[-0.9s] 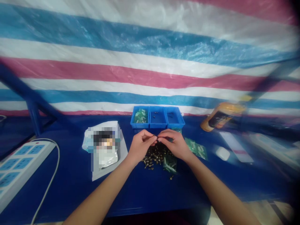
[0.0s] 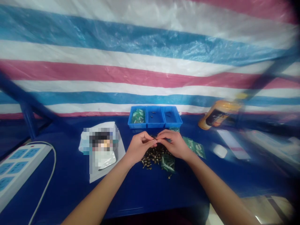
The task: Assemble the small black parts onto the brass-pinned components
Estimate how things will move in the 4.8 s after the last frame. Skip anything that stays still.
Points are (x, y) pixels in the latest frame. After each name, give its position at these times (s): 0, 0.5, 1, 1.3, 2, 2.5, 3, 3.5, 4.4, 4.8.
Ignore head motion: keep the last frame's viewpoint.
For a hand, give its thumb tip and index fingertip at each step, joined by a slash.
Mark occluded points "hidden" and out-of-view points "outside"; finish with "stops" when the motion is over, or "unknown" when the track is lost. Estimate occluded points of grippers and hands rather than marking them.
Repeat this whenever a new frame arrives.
small black brass-pinned component: hidden hidden (156, 139) (156, 138) (157, 136) (173, 124) hidden hidden hidden hidden
left hand: (157, 141)/(152, 142) (157, 140)/(151, 142) (157, 139)/(153, 141) (156, 139)/(155, 140) (155, 135)/(156, 142) (155, 135)/(157, 141) (156, 136)/(157, 141) (149, 133)/(149, 136) (146, 140)/(152, 141) (148, 140)/(154, 141)
right hand: (159, 140)/(156, 142) (160, 137)/(159, 139) (177, 118)/(176, 126) (168, 126)/(165, 125) (160, 136)/(160, 140) (174, 121)/(177, 131) (178, 119)/(175, 123) (164, 135)/(160, 134) (150, 146)/(151, 142) (151, 145)/(153, 143)

